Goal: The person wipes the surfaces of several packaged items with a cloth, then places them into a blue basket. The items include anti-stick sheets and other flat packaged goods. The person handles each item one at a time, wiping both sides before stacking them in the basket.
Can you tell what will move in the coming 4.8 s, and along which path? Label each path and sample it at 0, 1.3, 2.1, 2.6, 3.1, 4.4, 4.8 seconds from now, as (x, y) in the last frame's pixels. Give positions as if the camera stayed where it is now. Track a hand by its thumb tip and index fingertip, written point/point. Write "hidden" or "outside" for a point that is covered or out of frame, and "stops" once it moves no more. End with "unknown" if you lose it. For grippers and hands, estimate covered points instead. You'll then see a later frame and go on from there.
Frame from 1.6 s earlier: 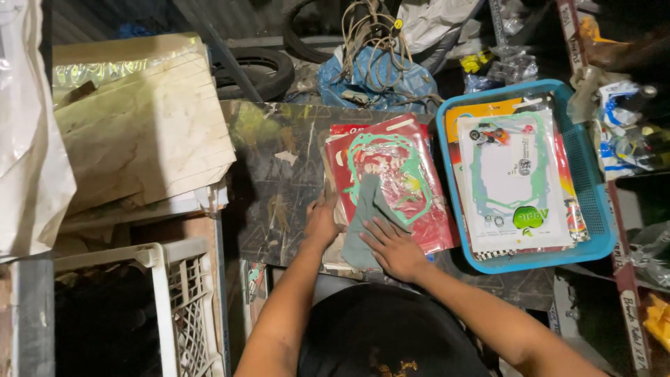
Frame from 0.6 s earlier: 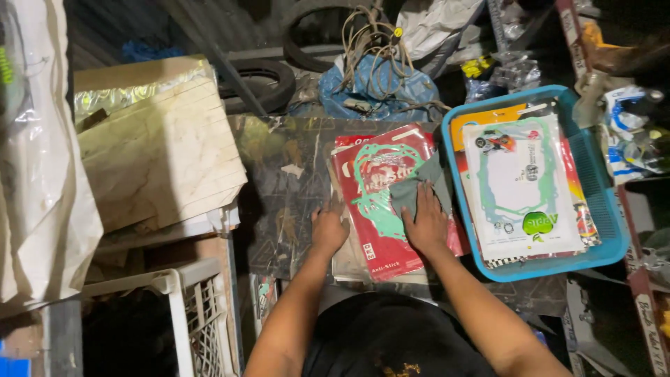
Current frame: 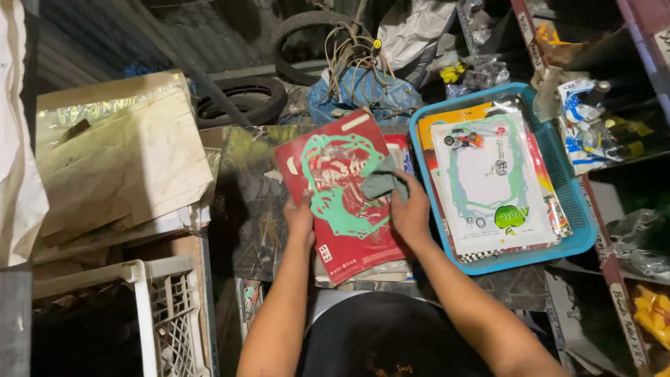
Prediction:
grey-green cloth: (383, 180) (546, 188) (394, 198) (372, 218) (362, 211) (386, 217) (383, 177)
red Anti-Stick gasket package: (341, 197) (495, 196) (492, 189) stops
left hand: (307, 193)/(304, 187) (440, 200)/(438, 183) (345, 221)/(339, 207) (345, 235)/(339, 216) (357, 244)/(340, 210) (358, 242)/(338, 205) (355, 243)/(334, 206)
right hand: (396, 194)/(395, 173) (501, 190)/(522, 182) (386, 222)/(389, 220) (361, 248)/(362, 227) (358, 237)/(359, 212) (390, 237)/(380, 218) (388, 197)/(381, 176)

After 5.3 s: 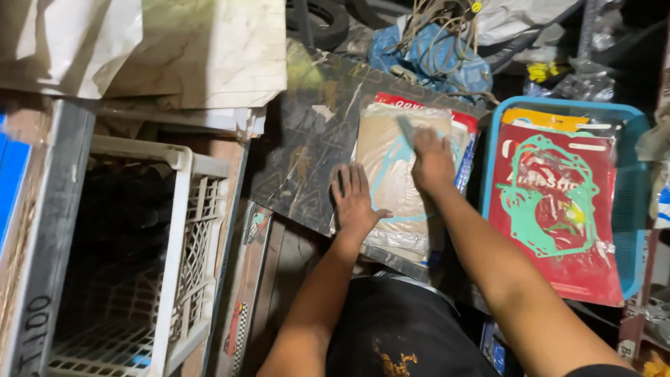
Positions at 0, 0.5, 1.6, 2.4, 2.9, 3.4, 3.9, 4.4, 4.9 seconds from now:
grey-green cloth: (408, 131) (446, 157) (442, 204) (506, 196) (518, 192) (388, 193) (417, 198) (406, 208) (446, 143)
loose green gasket: (406, 176) (406, 176) (411, 178) (435, 172) (410, 163) (415, 167) (421, 171) (418, 171) (403, 170)
left hand: (391, 217)/(360, 169) (392, 218)/(365, 170) (398, 231)/(397, 217) (476, 192)/(476, 178) (379, 148)/(375, 138) (377, 194)/(372, 186) (385, 205)/(373, 200) (390, 213)/(374, 194) (387, 212)/(370, 194)
right hand: (418, 155)/(409, 139) (445, 187)/(436, 165) (460, 216)/(455, 201) (510, 210)/(518, 198) (511, 205)/(525, 195) (404, 211)/(402, 202) (422, 204)/(421, 200) (409, 222)/(413, 222) (448, 157)/(451, 155)

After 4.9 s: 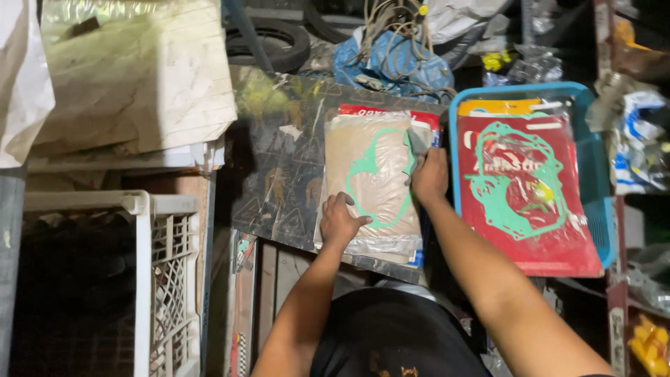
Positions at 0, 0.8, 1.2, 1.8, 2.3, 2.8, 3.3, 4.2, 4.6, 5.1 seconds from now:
grey-green cloth: (417, 147) (367, 144) (417, 128) (400, 209) (405, 233) (416, 231) (530, 225) (402, 210) (391, 222) (396, 122)
loose green gasket: (379, 178) (386, 186) (389, 180) (394, 191) (408, 204) (394, 185) (487, 139) (514, 155) stops
left hand: (369, 221)/(350, 205) (371, 217)/(344, 185) (373, 220)/(347, 186) (366, 199)/(359, 196) (383, 213)/(375, 210) (403, 207)/(398, 206) (518, 176)/(514, 170) (386, 236)/(361, 189) (381, 239)/(368, 182) (386, 243)/(370, 184)
right hand: (421, 159)/(423, 157) (381, 150)/(376, 153) (420, 133)/(420, 120) (392, 214)/(408, 207) (408, 224)/(432, 223) (423, 230)/(433, 207) (553, 207)/(553, 185) (397, 231)/(397, 210) (383, 253)/(386, 223) (382, 148)/(394, 126)

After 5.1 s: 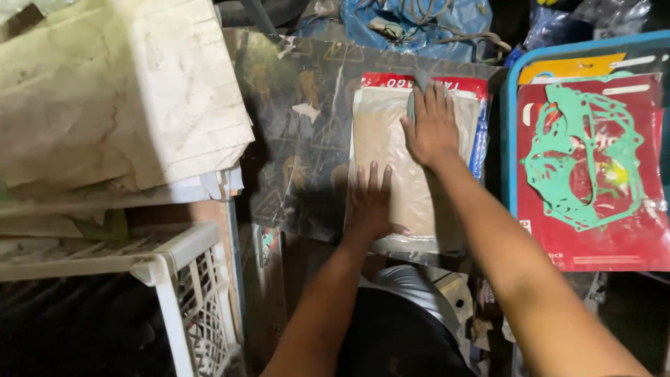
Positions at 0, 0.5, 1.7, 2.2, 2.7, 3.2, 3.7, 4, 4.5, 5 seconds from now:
grey-green cloth: (419, 92) (426, 181) (385, 82) (384, 146) (355, 225) (355, 98) (432, 173) (453, 162) (461, 159) (471, 154)
tan package with blue gasket outline: (408, 173) (408, 173) (408, 173) (408, 173) (408, 173) (408, 173) (408, 173) (405, 172) (432, 136) (428, 179)
left hand: (409, 235)/(388, 168) (410, 233)/(387, 167) (403, 223)/(384, 156) (399, 217)/(356, 176) (362, 234)/(316, 205) (359, 236)/(307, 206) (355, 234)/(337, 204) (370, 192)/(349, 178) (362, 136)/(351, 133) (376, 133)/(363, 92)
right hand: (402, 125)/(417, 96) (413, 200)/(428, 178) (381, 114)/(392, 88) (385, 173)/(390, 138) (369, 243)/(357, 215) (355, 144)/(357, 116) (416, 212)/(423, 185) (434, 184)/(454, 163) (490, 160)/(499, 146) (535, 140)/(514, 153)

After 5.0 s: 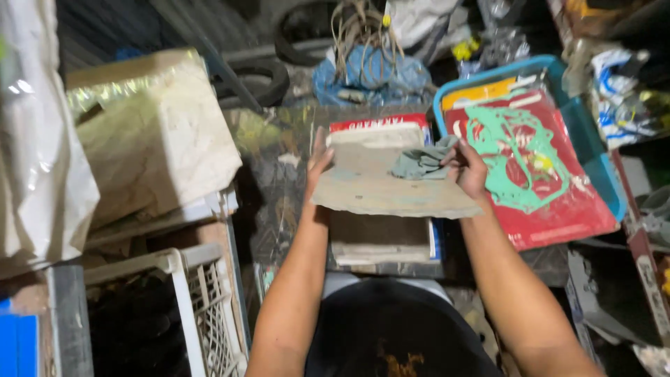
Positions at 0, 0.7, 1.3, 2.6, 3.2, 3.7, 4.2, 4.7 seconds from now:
grey-green cloth: (422, 161) (392, 171) (417, 152) (380, 147) (415, 171) (417, 181) (425, 190) (440, 194)
tan package with blue gasket outline: (389, 182) (388, 199) (388, 209) (390, 189) (397, 183) (371, 178) (360, 178) (359, 168)
left hand: (342, 152)/(329, 128) (362, 222)/(357, 182) (368, 217)/(342, 178) (358, 200)/(355, 194) (372, 184)/(362, 187) (350, 196)/(346, 193) (338, 192)/(335, 188) (327, 190)/(324, 185)
right hand: (463, 141)/(453, 154) (383, 204)/(387, 185) (400, 174)/(415, 155) (389, 177)/(390, 166) (407, 195)/(417, 178) (413, 198)/(421, 179) (409, 216)/(415, 196) (434, 213)/(435, 197)

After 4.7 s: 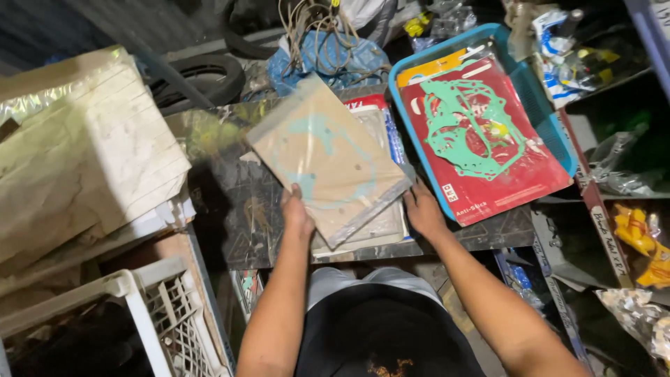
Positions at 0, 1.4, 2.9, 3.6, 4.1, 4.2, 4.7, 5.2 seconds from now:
grey-green cloth: (408, 176) (424, 180) (357, 199) (341, 239) stops
tan package with blue gasket outline: (327, 159) (489, 136) stops
tan package with red label: (377, 215) (349, 173) (346, 180) (345, 177) (339, 160) (332, 161) (336, 164) (337, 164)
left hand: (295, 186)/(292, 181) (338, 201)/(330, 188) (295, 148)/(303, 157) (312, 137)/(316, 155) (307, 124)/(311, 143) (303, 121)/(308, 143) (309, 111)/(314, 104) (342, 129)/(335, 118)
right hand: (405, 196)/(405, 180) (389, 209)/(396, 179) (369, 197)/(371, 188) (354, 110)/(335, 106) (329, 104)/(326, 94) (331, 111)/(326, 98) (332, 119)/(332, 115) (345, 109)/(346, 108)

